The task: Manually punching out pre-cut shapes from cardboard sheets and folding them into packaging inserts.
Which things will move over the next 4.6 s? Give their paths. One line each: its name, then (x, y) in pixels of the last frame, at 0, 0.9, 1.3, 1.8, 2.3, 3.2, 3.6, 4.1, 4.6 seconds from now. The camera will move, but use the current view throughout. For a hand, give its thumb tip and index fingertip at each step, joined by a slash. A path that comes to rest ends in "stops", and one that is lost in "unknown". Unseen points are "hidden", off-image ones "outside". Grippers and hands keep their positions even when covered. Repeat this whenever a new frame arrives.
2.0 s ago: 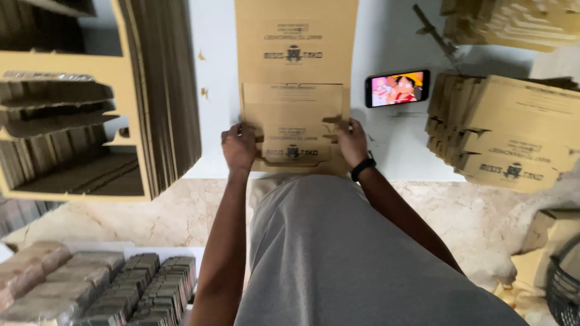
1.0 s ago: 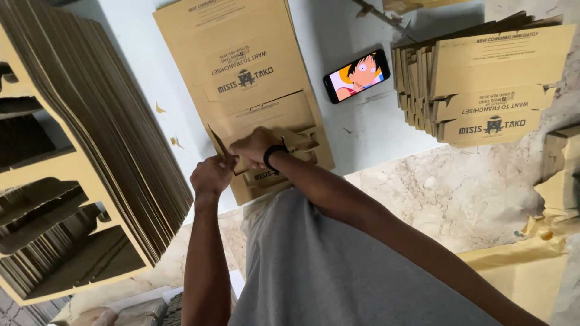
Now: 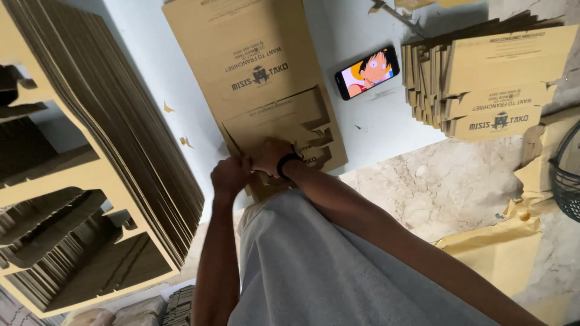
bunch of printed cardboard box cutouts: (277, 134) (288, 131) (281, 128) (286, 125) (283, 128) (279, 126) (279, 126) (280, 126) (289, 126)
bunch of long die-cut cardboard sheets: (263, 91) (261, 80) (257, 74) (260, 75) (260, 77) (261, 72) (262, 69) (264, 85) (262, 102)
left hand: (246, 157)/(242, 169) (251, 162)/(251, 173) (246, 159)/(242, 172) (252, 158)/(246, 166) (252, 155)/(248, 169) (249, 147)/(244, 155) (249, 151)/(242, 155) (240, 137)/(243, 149) (221, 150)/(234, 155)
right hand: (249, 165)/(263, 171) (264, 162)/(270, 164) (255, 157)/(266, 165) (255, 151)/(263, 161) (266, 156)/(271, 163) (263, 152)/(267, 160) (258, 154)/(262, 158) (259, 165)/(270, 165) (295, 182)/(297, 175)

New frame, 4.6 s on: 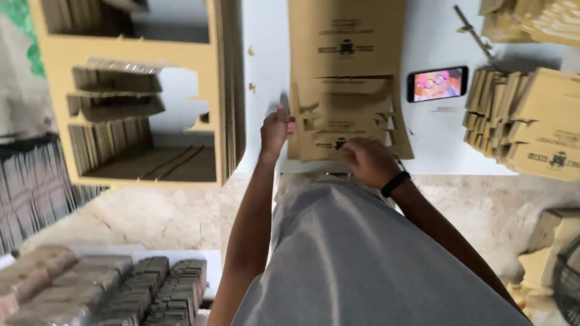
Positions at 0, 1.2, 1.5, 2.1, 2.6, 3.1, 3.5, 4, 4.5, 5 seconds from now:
bunch of printed cardboard box cutouts: (344, 115) (333, 116) (333, 111) (260, 218) (321, 190) (573, 137) (567, 125) stops
bunch of long die-cut cardboard sheets: (346, 70) (360, 80) (360, 80) (360, 72) (372, 71) (372, 71) (372, 71) (362, 70) (361, 70) (414, 57)
left hand: (282, 109)/(289, 120) (325, 131)/(314, 128) (324, 137)/(316, 133) (271, 247)/(259, 248) (347, 245)/(329, 238) (563, 175)/(524, 151) (428, 153)/(427, 150) (347, 158)/(350, 150) (351, 159)/(350, 154) (405, 84)/(394, 84)
right hand: (344, 157)/(346, 153) (352, 129)/(352, 130) (358, 118)/(355, 116) (349, 153)/(348, 152) (416, 156)/(393, 143) outside outside (436, 210)/(436, 208) (423, 204)/(422, 204) (399, 210)/(400, 206)

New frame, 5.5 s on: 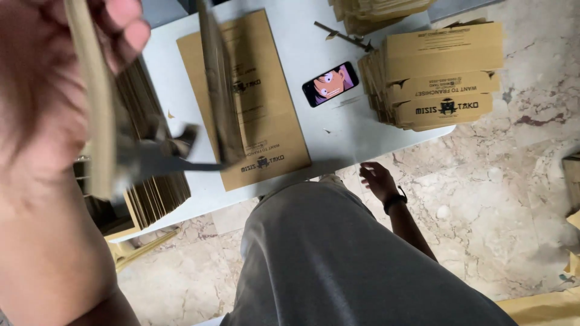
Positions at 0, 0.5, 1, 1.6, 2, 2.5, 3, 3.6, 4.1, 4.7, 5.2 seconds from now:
bunch of long die-cut cardboard sheets: (168, 118) (202, 124) (234, 157) (218, 91) (231, 88) (231, 95) (229, 98) (230, 101) (232, 99) (230, 96) (229, 95)
left hand: outside outside/(11, 101) outside (120, 38)/(136, 30) (182, 33)/(192, 35) (209, 151)/(204, 145) (207, 152)/(204, 147) (214, 176)/(213, 172) (221, 161)/(216, 164) (214, 166)/(212, 172) (216, 171)/(219, 184)
right hand: (360, 170)/(360, 166) (304, 165)/(302, 134) (294, 158)/(301, 161) (285, 131)/(292, 138) (289, 132)/(293, 137) (286, 137)/(292, 135) (278, 151)/(297, 139) (296, 184)/(303, 158) (237, 165)/(242, 164) (216, 170)/(228, 169) (221, 168)/(234, 170)

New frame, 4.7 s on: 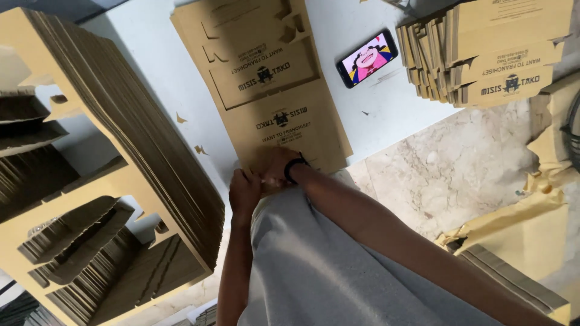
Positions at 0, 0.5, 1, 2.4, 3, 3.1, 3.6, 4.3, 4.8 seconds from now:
left hand: (252, 173)/(247, 177) (254, 178)/(257, 189) (260, 181)/(261, 190) (259, 194)/(268, 187) (288, 184)/(293, 188) (297, 175)/(297, 182) (307, 174)/(312, 183) (332, 179)/(314, 172) (317, 167)/(325, 123)
right hand: (261, 180)/(273, 176) (261, 174)/(273, 172) (278, 170)/(281, 171) (285, 182)/(297, 179) (310, 171)/(322, 172) (315, 173)/(325, 172) (317, 173)/(324, 170) (345, 164)/(352, 164) (342, 166)/(338, 174)

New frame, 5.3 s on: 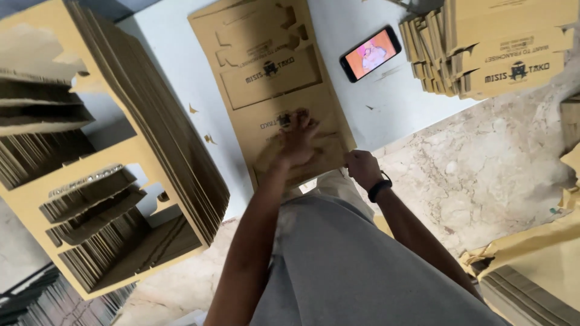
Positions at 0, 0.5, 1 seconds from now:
left hand: (319, 146)/(316, 120) (244, 133)/(235, 133) (244, 123)/(243, 132)
right hand: (345, 155)/(345, 165) (342, 161)/(351, 160) (262, 131)/(266, 142)

